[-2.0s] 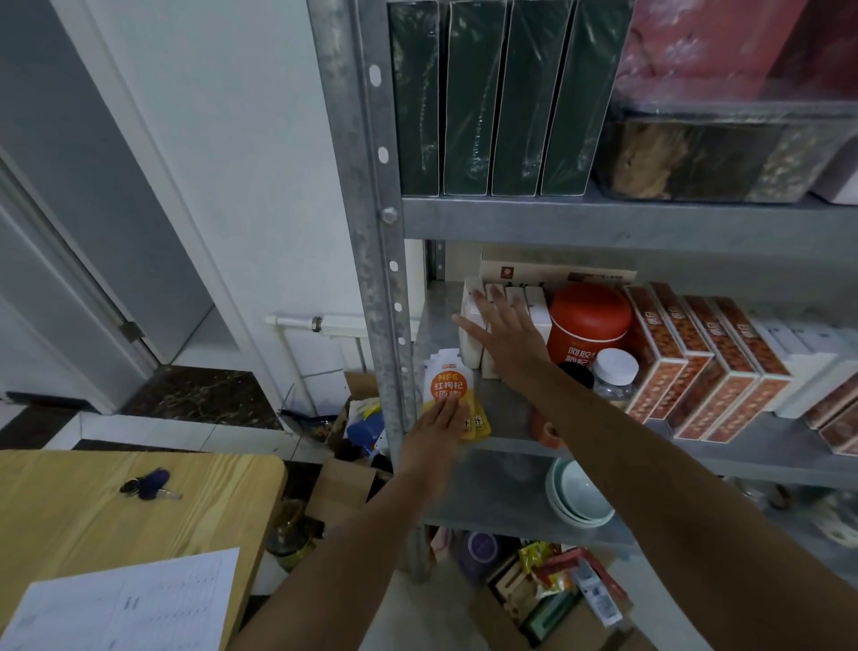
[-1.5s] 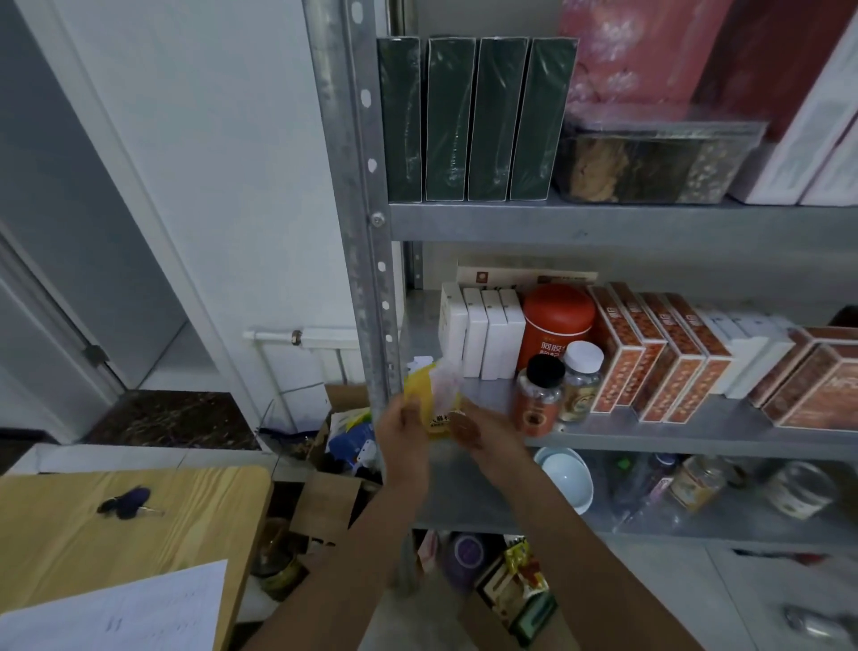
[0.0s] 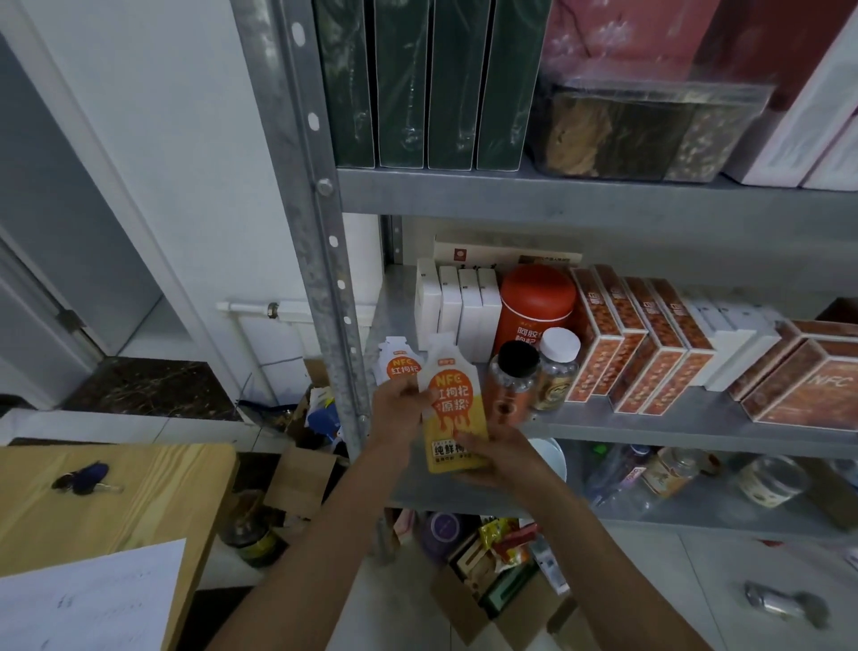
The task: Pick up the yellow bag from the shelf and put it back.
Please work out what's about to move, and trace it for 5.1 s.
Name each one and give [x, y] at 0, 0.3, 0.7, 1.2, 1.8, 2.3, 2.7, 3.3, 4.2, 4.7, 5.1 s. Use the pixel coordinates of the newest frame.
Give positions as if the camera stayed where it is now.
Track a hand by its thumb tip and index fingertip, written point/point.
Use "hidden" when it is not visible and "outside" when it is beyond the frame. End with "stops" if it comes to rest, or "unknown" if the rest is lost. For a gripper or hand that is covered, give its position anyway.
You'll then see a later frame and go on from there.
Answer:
yellow juice pouch: [452, 409] [469, 419] [443, 386] [429, 389] [361, 380] [361, 380] hidden hidden hidden hidden hidden
yellow juice pouch: [398, 370] [398, 370] [398, 370] [398, 370] [439, 374] [476, 379] [435, 401] [453, 400] [449, 407] hidden hidden
yellow juice pouch: hidden hidden hidden hidden [375, 374] [375, 374] [375, 374] [375, 374] [389, 381] [422, 410] [436, 384]
left hand: [436, 395]/[437, 389] [422, 410]/[423, 361] [406, 412]/[418, 368] [400, 434]/[421, 390] [396, 370]/[397, 362] [434, 442]/[445, 400] [426, 401]/[423, 407] [423, 402]/[428, 385] [372, 398]/[386, 379] [416, 424]/[415, 405] [437, 421]/[444, 383]
right hand: [452, 433]/[451, 428] [462, 445]/[460, 440] [449, 417]/[454, 411] [472, 419]/[463, 421] [465, 380]/[461, 360] [462, 373]/[459, 375] [440, 406]/[434, 407] [456, 422]/[458, 425] [489, 389]/[477, 416] [421, 387]/[421, 382] [441, 358]/[426, 373]

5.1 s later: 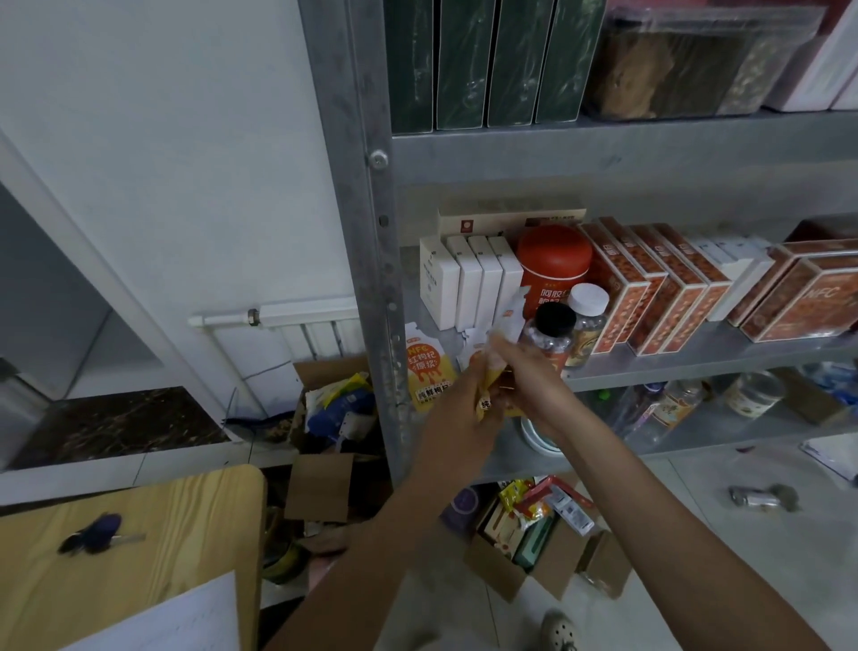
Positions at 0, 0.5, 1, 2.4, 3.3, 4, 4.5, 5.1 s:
yellow juice pouch: [497, 356] [500, 382] [489, 381] hidden hidden hidden hidden hidden
yellow juice pouch: [428, 368] [428, 368] [428, 368] [453, 337] [498, 322] [497, 367] [499, 371] [481, 313]
left hand: [503, 393]/[499, 355] [488, 354]/[490, 357] [479, 339]/[481, 342] [440, 376]/[431, 337] [492, 360]/[498, 361] [485, 347]/[471, 352] [486, 362]/[453, 354] [486, 334]/[458, 295]
right hand: [490, 330]/[476, 348] [499, 365]/[498, 369] [504, 408]/[499, 410] [449, 335]/[448, 339] [504, 347]/[501, 344] [507, 386]/[513, 387] [488, 399]/[493, 399] [465, 354]/[472, 320]

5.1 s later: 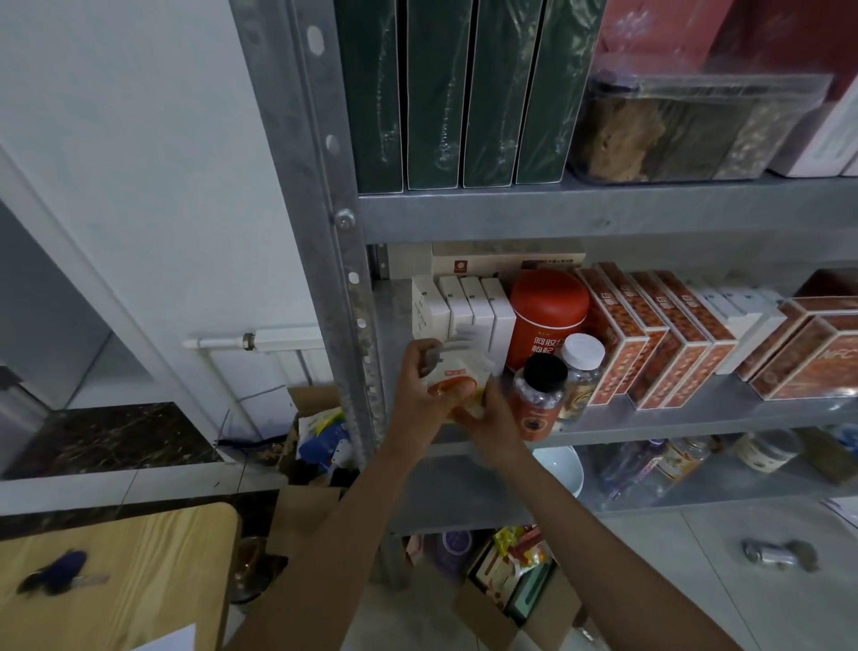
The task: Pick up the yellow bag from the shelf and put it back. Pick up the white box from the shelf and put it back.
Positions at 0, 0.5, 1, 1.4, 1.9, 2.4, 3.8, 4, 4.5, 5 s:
yellow juice pouch: [457, 377] [435, 391] [422, 398] [414, 415] [404, 417] [394, 413] [402, 413] stops
white box with blue print: [429, 314] [429, 314] [429, 314] [429, 314] [429, 314] [429, 314] [442, 305] [484, 339] [537, 431] [551, 425]
left hand: [471, 387]/[442, 345] [446, 408]/[426, 385] [440, 417]/[423, 379] [393, 350]/[359, 309] [390, 347]/[358, 310] [392, 346]/[362, 310] [393, 349]/[361, 307] [409, 366]/[360, 312] [564, 509]/[518, 406] [494, 426]/[501, 430]
right hand: [449, 405]/[458, 368] [433, 421]/[444, 408] [430, 434]/[444, 424] [416, 426]/[456, 401] [410, 418]/[442, 399] [406, 429]/[426, 389] [458, 311]/[477, 299] [525, 331]/[547, 320] [579, 382]/[571, 363] [563, 405]/[592, 382]

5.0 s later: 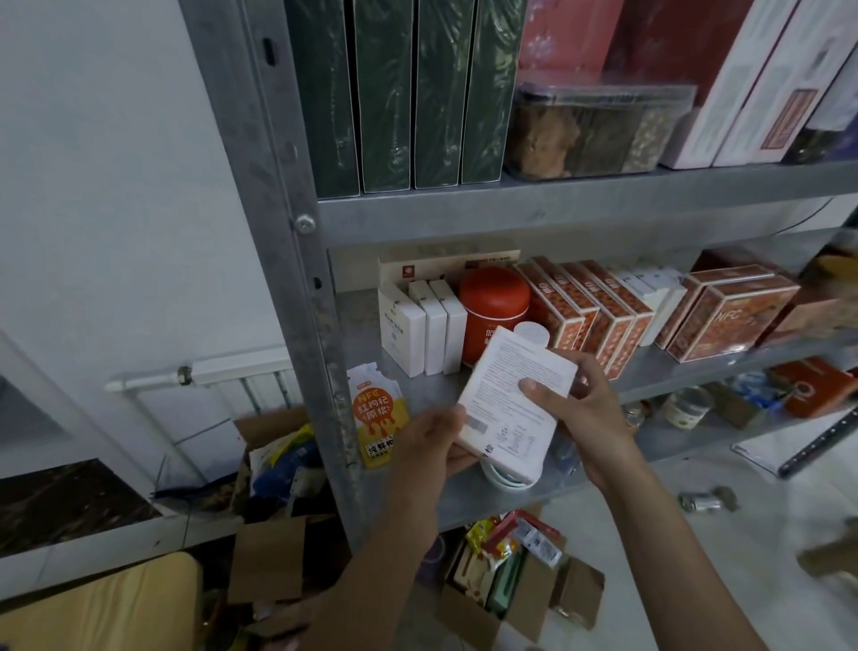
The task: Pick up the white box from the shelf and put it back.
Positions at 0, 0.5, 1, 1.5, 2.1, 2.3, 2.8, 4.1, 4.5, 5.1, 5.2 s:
white box with blue print: [515, 403] [521, 380] [481, 379] [489, 383] [494, 385] [483, 386] [453, 362] [409, 366] stops
white box with blue print: [402, 329] [402, 329] [402, 329] [402, 329] [402, 329] [402, 329] [402, 329] [402, 329] [380, 313] [355, 290] [361, 292]
left hand: [464, 412]/[470, 416] [450, 400]/[463, 406] [437, 392]/[435, 385] [487, 425]/[478, 386] [454, 398]/[453, 395] [432, 406]/[449, 407] [379, 391]/[391, 397] [337, 338]/[301, 293] stops
right hand: [523, 383]/[544, 360] [542, 342]/[523, 336] [528, 384]/[519, 342] [527, 347]/[519, 335] [563, 329]/[526, 337] [531, 370]/[515, 309] [471, 363]/[484, 338] [396, 299]/[417, 281] [395, 315]/[401, 305] [381, 271]/[390, 258] [404, 259]/[403, 254]

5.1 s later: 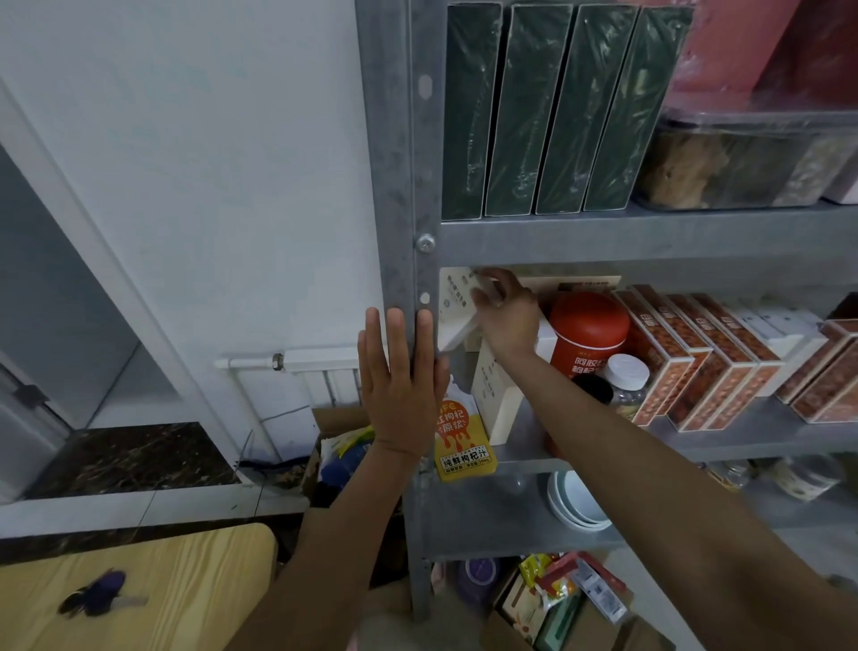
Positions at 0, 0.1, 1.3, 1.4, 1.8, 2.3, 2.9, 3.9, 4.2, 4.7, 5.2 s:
white box with blue print: [496, 395] [496, 395] [496, 395] [496, 395] [496, 395] [496, 395] [503, 372] [494, 368] [497, 388] stops
white box with blue print: [459, 307] [465, 310] [574, 446] [582, 443] [575, 430] [596, 399] [616, 357] [528, 377] [529, 389] stops
white box with blue print: [536, 340] [536, 340] [536, 340] [536, 340] [536, 340] [536, 340] [536, 340] [536, 340] [536, 340] [502, 314] [500, 310]
left hand: [438, 349]/[411, 303] [436, 348]/[410, 300] [559, 453]/[561, 433] [538, 437]/[542, 431] [533, 438]/[535, 418] [560, 423]/[535, 390] [514, 420]/[512, 365] [526, 423]/[526, 366] [437, 358]/[396, 314] [437, 353]/[400, 313] [441, 360]/[419, 314]
right hand: [475, 287]/[484, 275] [500, 278]/[499, 272] [590, 376]/[565, 390] [587, 368]/[582, 389] [602, 391]/[590, 367] [658, 373]/[613, 393] [652, 383]/[662, 357] [544, 355]/[550, 347] [518, 316]/[534, 318] [506, 318]/[520, 306] [500, 318]/[509, 302]

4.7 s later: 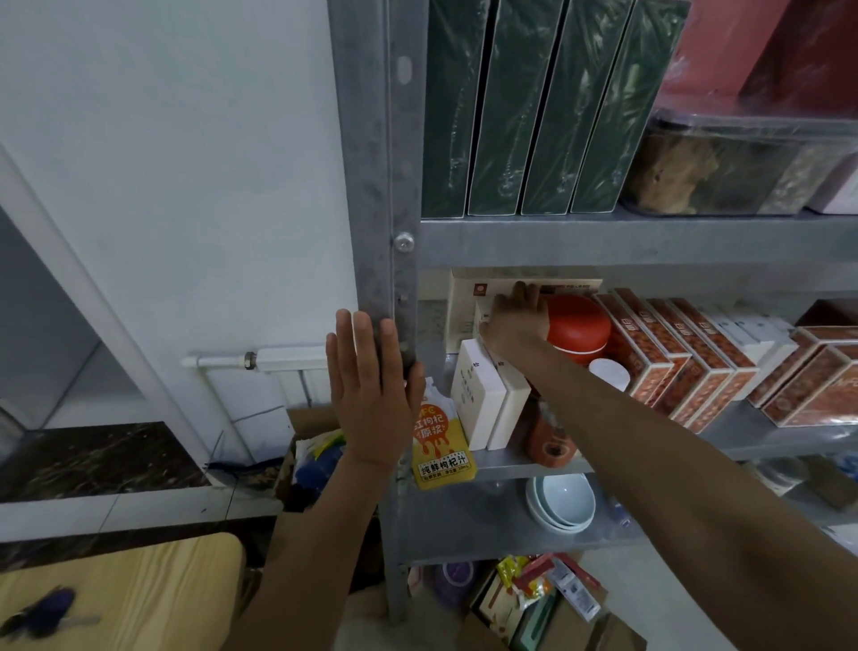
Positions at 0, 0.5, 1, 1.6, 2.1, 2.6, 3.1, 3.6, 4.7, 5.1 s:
white box with blue print: [484, 319] [481, 316] [474, 316] [455, 308] [534, 420] [549, 454] [541, 437] [569, 431] [606, 340] [576, 347]
left hand: [415, 358]/[376, 316] [419, 366]/[397, 318] [418, 364]/[397, 318] [412, 357]/[394, 310] [492, 419]/[470, 372] [511, 435]/[496, 385] [496, 448]/[505, 442] [566, 500]/[496, 395] [506, 422]/[517, 370] [493, 416]/[512, 369]
right hand: [488, 320]/[502, 309] [481, 320]/[491, 303] [482, 319]/[494, 307] [486, 306]/[465, 283] [573, 408]/[568, 377] [585, 391]/[576, 373] [609, 382]/[579, 385] [603, 410]/[609, 392] [630, 349]/[650, 338] [580, 346]/[617, 315]

